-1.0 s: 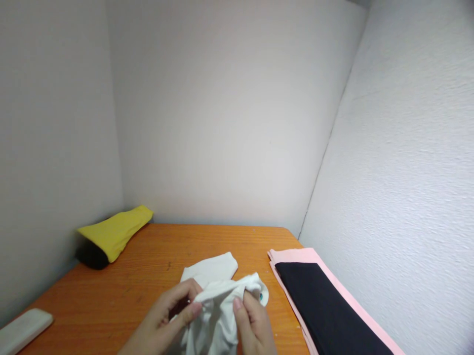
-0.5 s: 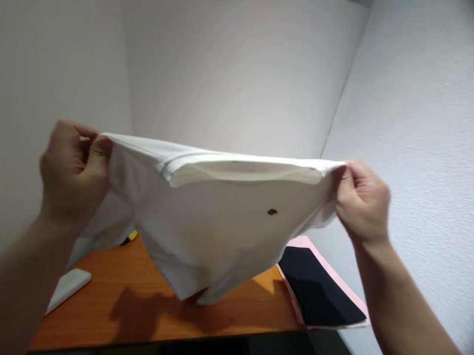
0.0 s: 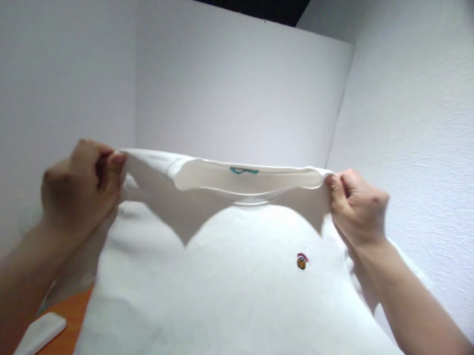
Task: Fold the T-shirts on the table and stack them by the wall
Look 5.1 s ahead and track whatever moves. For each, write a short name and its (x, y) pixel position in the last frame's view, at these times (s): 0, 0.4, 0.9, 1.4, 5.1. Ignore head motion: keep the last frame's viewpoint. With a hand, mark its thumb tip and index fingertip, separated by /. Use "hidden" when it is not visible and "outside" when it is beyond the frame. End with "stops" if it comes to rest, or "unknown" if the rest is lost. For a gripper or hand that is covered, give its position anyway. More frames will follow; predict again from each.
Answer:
white T-shirt: (230, 261) (212, 271) (211, 281) (210, 284) (172, 327)
left hand: (119, 162)/(103, 157) (183, 223)/(180, 220) (194, 256)/(189, 247) (193, 256)/(189, 246) unknown
right hand: (331, 181)/(332, 192) (242, 228)/(245, 223) unknown

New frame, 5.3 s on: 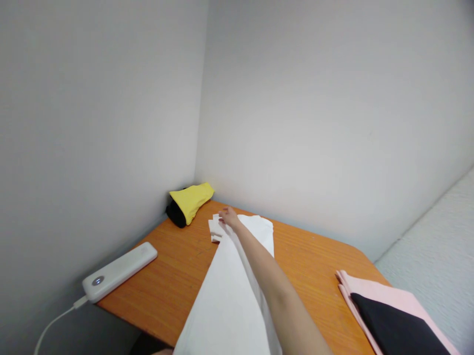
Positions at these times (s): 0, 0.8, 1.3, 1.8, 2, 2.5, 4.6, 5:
white T-shirt: (228, 286) (259, 284) (267, 261) (266, 256) (262, 257) (254, 258) (256, 294) (265, 308)
right hand: (219, 212)/(221, 211) (275, 240)/(275, 231) (238, 239)/(238, 234) (243, 237)/(241, 236) (235, 245)/(234, 242) (252, 234)/(257, 225) unknown

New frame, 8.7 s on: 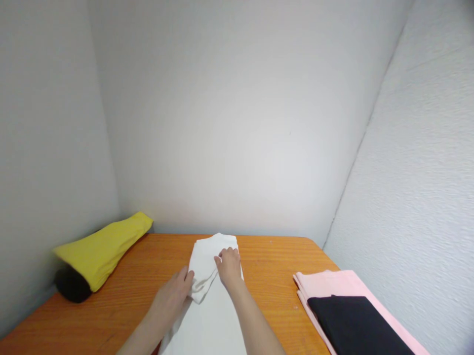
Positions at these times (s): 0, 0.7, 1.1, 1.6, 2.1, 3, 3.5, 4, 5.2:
white T-shirt: (211, 301) (213, 304) (213, 307) (214, 332) outside outside outside outside outside
left hand: (179, 295)/(191, 286) (185, 308)/(194, 308) (191, 318)/(199, 302) (197, 323)/(200, 300) outside/(192, 321) outside/(253, 348) outside/(255, 323) outside/(255, 324) outside
right hand: (219, 256)/(220, 256) (196, 273)/(199, 257) (195, 274)/(199, 256) (203, 268)/(205, 254) outside/(222, 333) outside outside unknown

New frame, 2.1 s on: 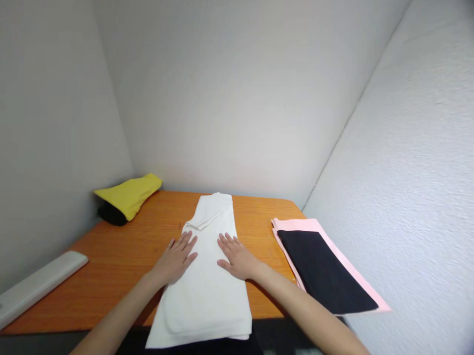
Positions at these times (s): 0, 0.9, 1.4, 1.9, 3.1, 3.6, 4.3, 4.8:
white T-shirt: (207, 271) (212, 273) (206, 269) (205, 274) (205, 281) (208, 289) (213, 261) (214, 256)
left hand: (195, 252)/(198, 236) (234, 260)/(236, 246) (244, 256)/(239, 240) (244, 256)/(239, 240) (153, 338)/(166, 333) (145, 347)/(154, 331) (189, 215)/(187, 208) (197, 255)/(197, 242)
right hand: (218, 263)/(217, 241) (257, 339)/(251, 331) (255, 339)/(251, 331) outside (246, 335)/(230, 316) (260, 351)/(242, 336) (249, 219)/(248, 224) (230, 255)/(235, 238)

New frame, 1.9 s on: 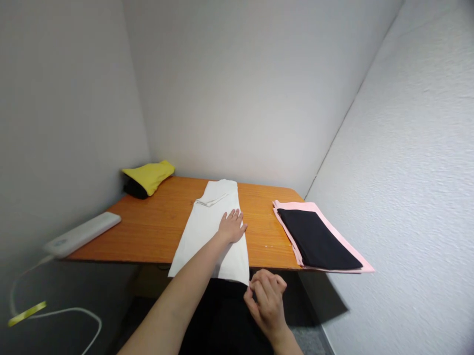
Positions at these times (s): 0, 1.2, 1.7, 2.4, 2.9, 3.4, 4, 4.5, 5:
white T-shirt: (213, 235) (214, 234) (217, 233) (222, 219) (222, 221) (222, 224) (224, 243) (223, 240) (264, 232)
left hand: (247, 225)/(242, 214) (175, 270)/(185, 266) (171, 268)/(178, 256) (202, 182)/(200, 179) (207, 220)/(206, 213) (213, 233)/(210, 220) (209, 233)/(206, 227) (214, 211)/(205, 213) unknown
right hand: (253, 288)/(250, 291) (247, 274)/(234, 259) (256, 276)/(243, 265) (251, 189)/(251, 195) (234, 222)/(239, 211) unknown

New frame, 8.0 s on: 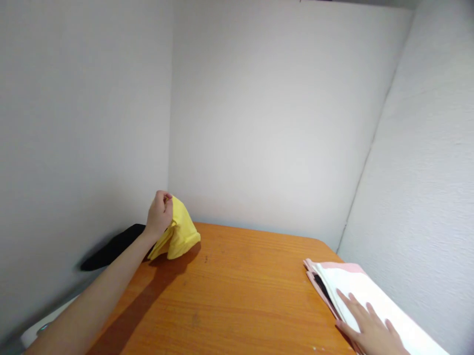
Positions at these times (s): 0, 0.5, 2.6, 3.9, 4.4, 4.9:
yellow T-shirt: (176, 232) (251, 341) (275, 317) (246, 305) (242, 294) (246, 301)
left hand: (170, 200)/(170, 197) (210, 273)/(206, 268) (209, 181)/(201, 176) (219, 255)/(218, 245) (224, 250)/(220, 241) (222, 249)/(220, 239)
right hand: (339, 319)/(341, 296) (285, 321)/(267, 312) (376, 198)/(380, 209) (264, 269)/(270, 262) unknown

